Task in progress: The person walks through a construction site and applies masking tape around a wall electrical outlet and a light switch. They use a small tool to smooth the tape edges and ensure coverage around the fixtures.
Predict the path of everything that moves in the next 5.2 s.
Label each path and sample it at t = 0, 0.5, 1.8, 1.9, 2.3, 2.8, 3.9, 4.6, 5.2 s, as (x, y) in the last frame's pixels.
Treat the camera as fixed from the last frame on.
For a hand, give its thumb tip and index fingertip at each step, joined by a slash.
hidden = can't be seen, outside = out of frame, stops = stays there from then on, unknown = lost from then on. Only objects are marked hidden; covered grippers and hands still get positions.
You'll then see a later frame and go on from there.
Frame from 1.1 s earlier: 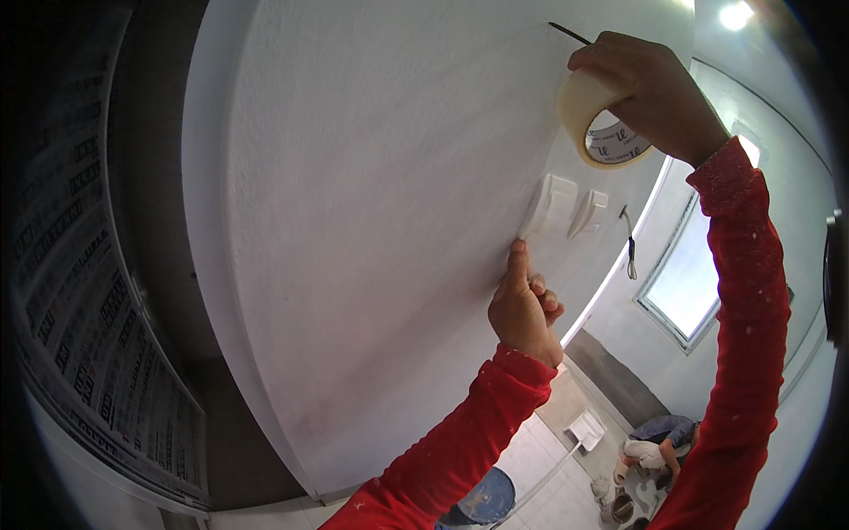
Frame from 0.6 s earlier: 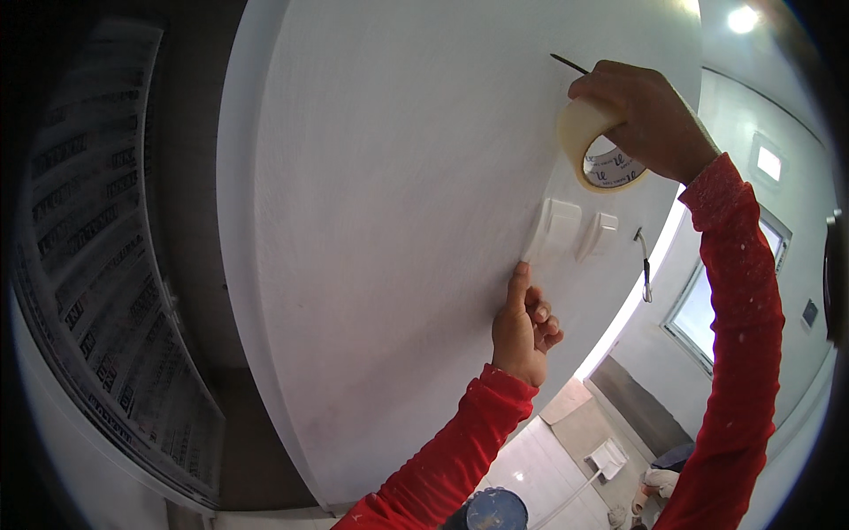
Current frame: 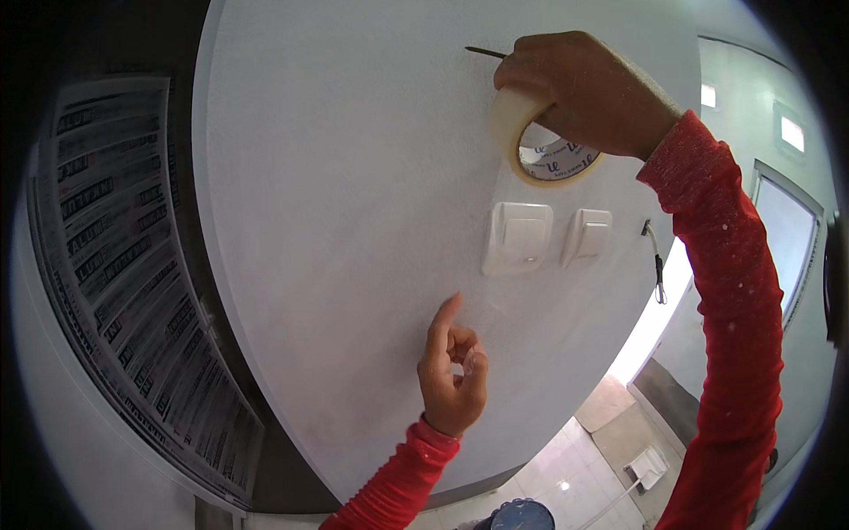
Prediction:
roll of clear yellowish tape: (547, 136) (551, 141) (547, 140) (544, 140) (542, 138) (540, 126) (527, 106) (573, 127) (591, 163)
thin dark metal nail: (494, 54) (501, 59) (493, 59) (490, 58) (481, 55) (493, 13) (509, 11) (584, 44) (623, 97)
left hand: (481, 343)/(461, 297) (483, 326)/(473, 270) (489, 286)/(474, 223) (494, 280)/(473, 220) (516, 154)/(471, 130) (502, 112)/(460, 141) (548, 323)/(484, 237) (535, 310)/(484, 229) (537, 290)/(467, 203)
right hand: (537, 105)/(507, 84) (534, 109)/(518, 89) (531, 98)/(525, 86) (536, 106)/(519, 83) (533, 107)/(514, 84) (519, 81)/(498, 26) (544, 76)/(505, 39) (602, 100)/(571, 68) (610, 151)/(605, 112)

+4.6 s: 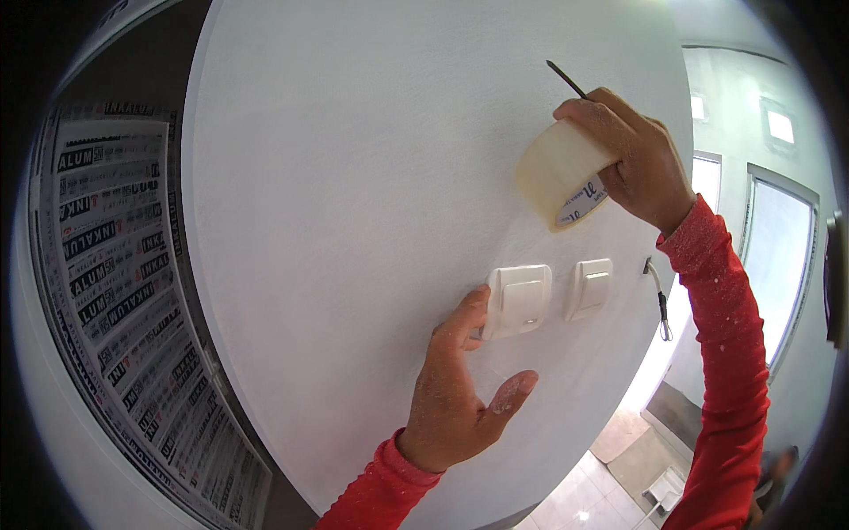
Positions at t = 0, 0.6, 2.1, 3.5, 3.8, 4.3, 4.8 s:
roll of clear yellowish tape: (565, 176) (587, 212) (626, 246) (624, 266) (620, 277) (618, 283) (615, 293)
thin dark metal nail: (570, 83) (615, 136) (612, 179) (612, 188) (614, 205) (616, 212) (618, 222)
left hand: (532, 377)/(477, 297) (533, 359)/(458, 274) (537, 332)/(477, 235) (516, 313)/(551, 231) (509, 305)/(556, 224) (521, 318)/(570, 229) (530, 319)/(570, 226)
right hand: (594, 142)/(559, 112) (606, 195)/(598, 156) (634, 231)/(630, 213) (623, 240)/(637, 229) (626, 258)/(637, 247) (631, 260)/(641, 258) (632, 271)/(640, 273)

